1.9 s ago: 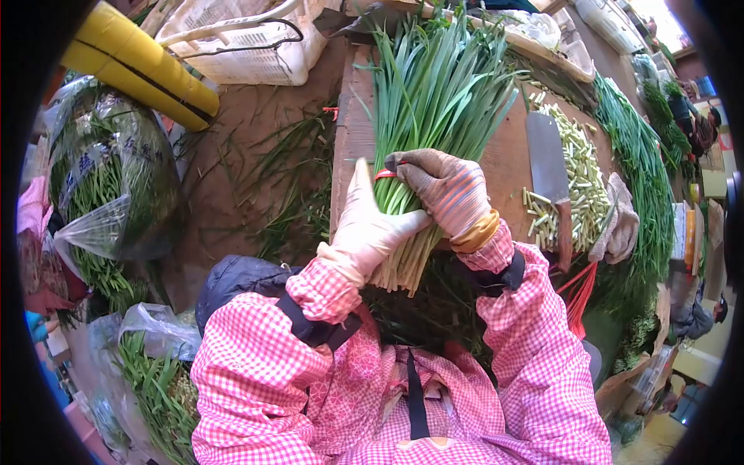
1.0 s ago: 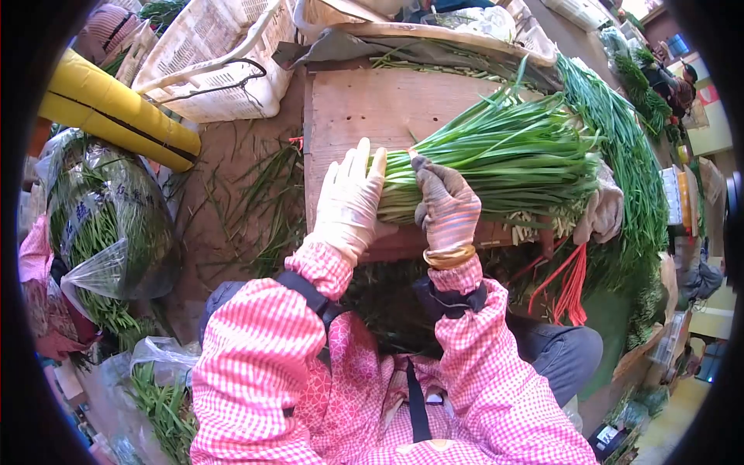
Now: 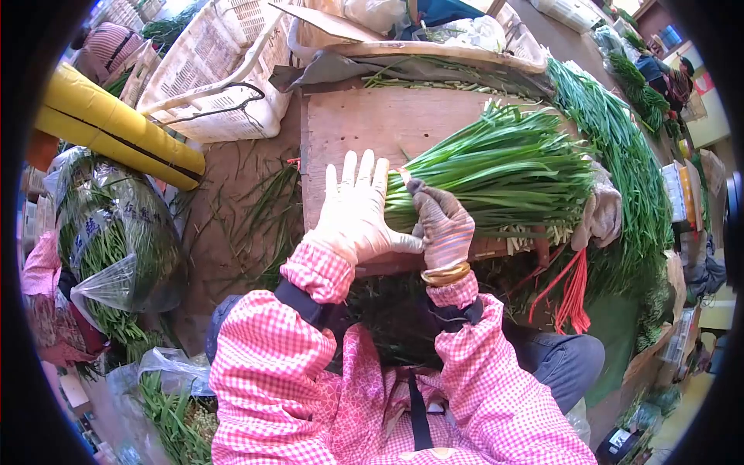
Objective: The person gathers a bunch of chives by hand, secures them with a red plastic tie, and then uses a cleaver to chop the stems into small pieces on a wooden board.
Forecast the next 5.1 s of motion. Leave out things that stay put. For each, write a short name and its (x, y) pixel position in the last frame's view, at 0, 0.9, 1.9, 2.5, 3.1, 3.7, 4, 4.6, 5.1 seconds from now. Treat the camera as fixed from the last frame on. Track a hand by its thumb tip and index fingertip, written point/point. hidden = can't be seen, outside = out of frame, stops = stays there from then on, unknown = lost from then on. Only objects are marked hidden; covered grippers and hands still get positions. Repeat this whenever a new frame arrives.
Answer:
bunch of green chives: (471, 180) (470, 174) (483, 174) (478, 167) (467, 178) (462, 170) (472, 141) (471, 154) (472, 158)
red plastic tie: (406, 176) hidden (422, 195) (407, 177) (413, 187) (409, 176) (397, 150) (406, 172) (410, 184)
left hand: (412, 246)/(380, 158) (411, 216)/(396, 171) (424, 235)/(402, 180) (421, 227)/(393, 164) (423, 232)/(400, 178) (399, 201)/(396, 183) (417, 211)/(405, 178) (423, 213)/(410, 177) (415, 216)/(405, 169)
right hand: (419, 197)/(415, 190) (408, 211)/(406, 196) (415, 178)/(410, 167) (407, 197)/(404, 183) (440, 248)/(443, 224) (413, 232)/(417, 225) (399, 186)/(406, 177) (400, 187)/(402, 174) (407, 211)/(411, 205)

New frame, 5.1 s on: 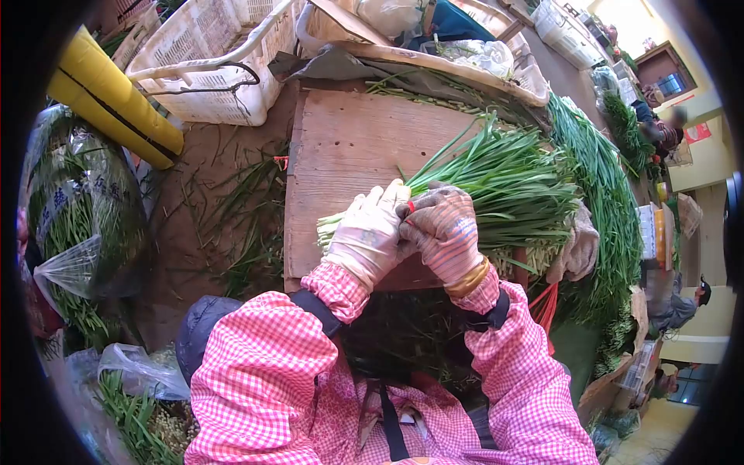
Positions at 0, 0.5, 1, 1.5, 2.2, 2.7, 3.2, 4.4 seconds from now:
bunch of green chives: (477, 189) (469, 178) (459, 167) (439, 167) (359, 371) (383, 373) hidden (405, 217)
red plastic tie: (410, 207) (406, 210) (402, 214) (398, 217) (357, 389) (476, 201) hidden hidden
cleaver with wooden handle: (529, 253) (529, 253) (529, 253) (529, 253) (529, 253) hidden hidden (554, 225)
left hand: (408, 238)/(405, 189) (414, 241)/(403, 196) (416, 248)/(402, 194) (430, 254)/(394, 219) (609, 439)/(623, 405) (202, 46)/(367, 33) (459, 127)/(468, 135) (455, 266)/(479, 215)
right hand: (403, 235)/(408, 229) (417, 230)/(421, 210) (417, 234)/(424, 227) (413, 232)/(425, 226) (432, 385)/(426, 369) (527, 214)/(525, 207) (670, 374)/(649, 362) (523, 269)/(524, 257)

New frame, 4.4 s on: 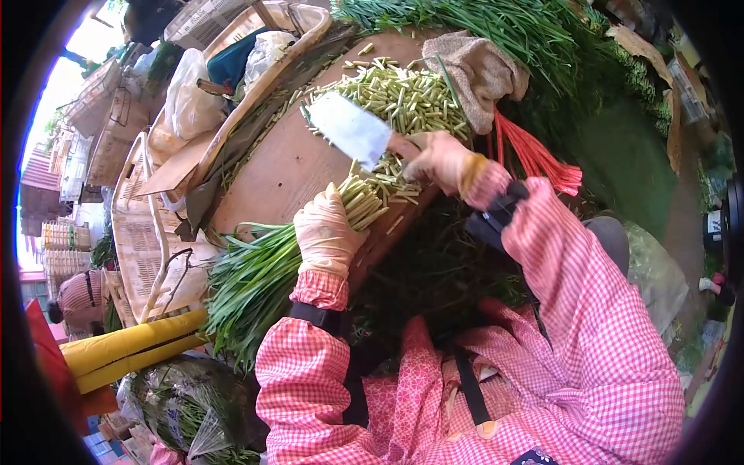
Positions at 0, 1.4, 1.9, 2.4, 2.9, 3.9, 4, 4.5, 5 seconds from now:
bunch of green chives: (279, 256) (274, 263) (277, 268) (278, 259) (290, 261) (274, 278) (273, 279) (276, 268) (279, 265)
cleaver with wooden handle: (355, 131) (358, 188) (353, 185) (351, 192) (356, 193) (354, 181) (356, 183) (342, 187) (342, 184)
left hand: (364, 231)/(329, 185) (356, 232)/(312, 180) (360, 223)/(324, 192) (361, 221)/(329, 191) (306, 189)/(298, 175) (346, 220)/(326, 198) (338, 219)/(323, 201) (357, 224)/(326, 195) (358, 223)/(329, 197)
right hand: (409, 174)/(409, 158) (405, 253)/(411, 230) (402, 252)/(408, 222) (408, 251)/(410, 217) (406, 249)/(410, 222) (404, 247)/(412, 224) (399, 248)/(408, 227) (391, 237)/(403, 218) (390, 234)/(403, 219)

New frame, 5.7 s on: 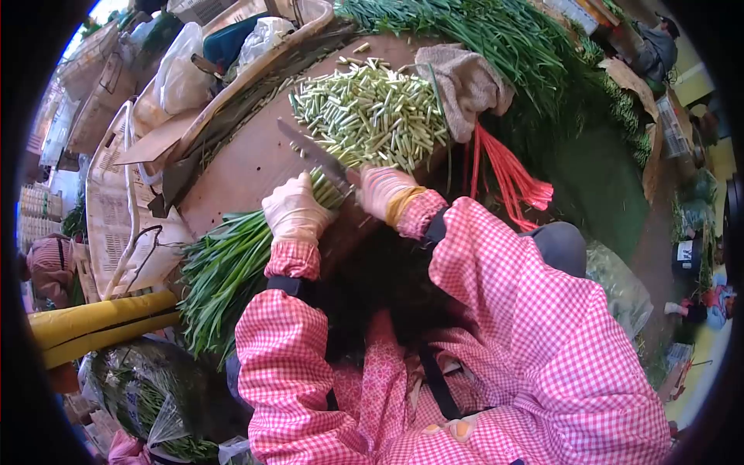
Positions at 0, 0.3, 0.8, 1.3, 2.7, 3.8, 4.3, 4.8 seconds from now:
bunch of green chives: (250, 244) (241, 248) (243, 258) (243, 214) (268, 237) outside hidden hidden
red plastic tie: hidden (307, 235) (302, 232) (260, 185) (271, 202) outside hidden hidden
cleaver with wooden handle: (316, 157) (340, 110) (337, 142) (338, 131) (344, 150) stops
left hand: (335, 210)/(308, 186) (331, 211)/(291, 162) (320, 254)/(279, 191) (262, 202)/(247, 161) (279, 249)/(222, 190) (515, 153)/(506, 147) (452, 229)/(451, 216) (316, 387)/(302, 355)
right hand: (355, 182)/(370, 176) (375, 145)/(381, 138) (375, 186)/(383, 171) (372, 178)/(377, 166) (281, 219)/(283, 199) outside (528, 59)/(519, 49) (442, 162)/(421, 146)

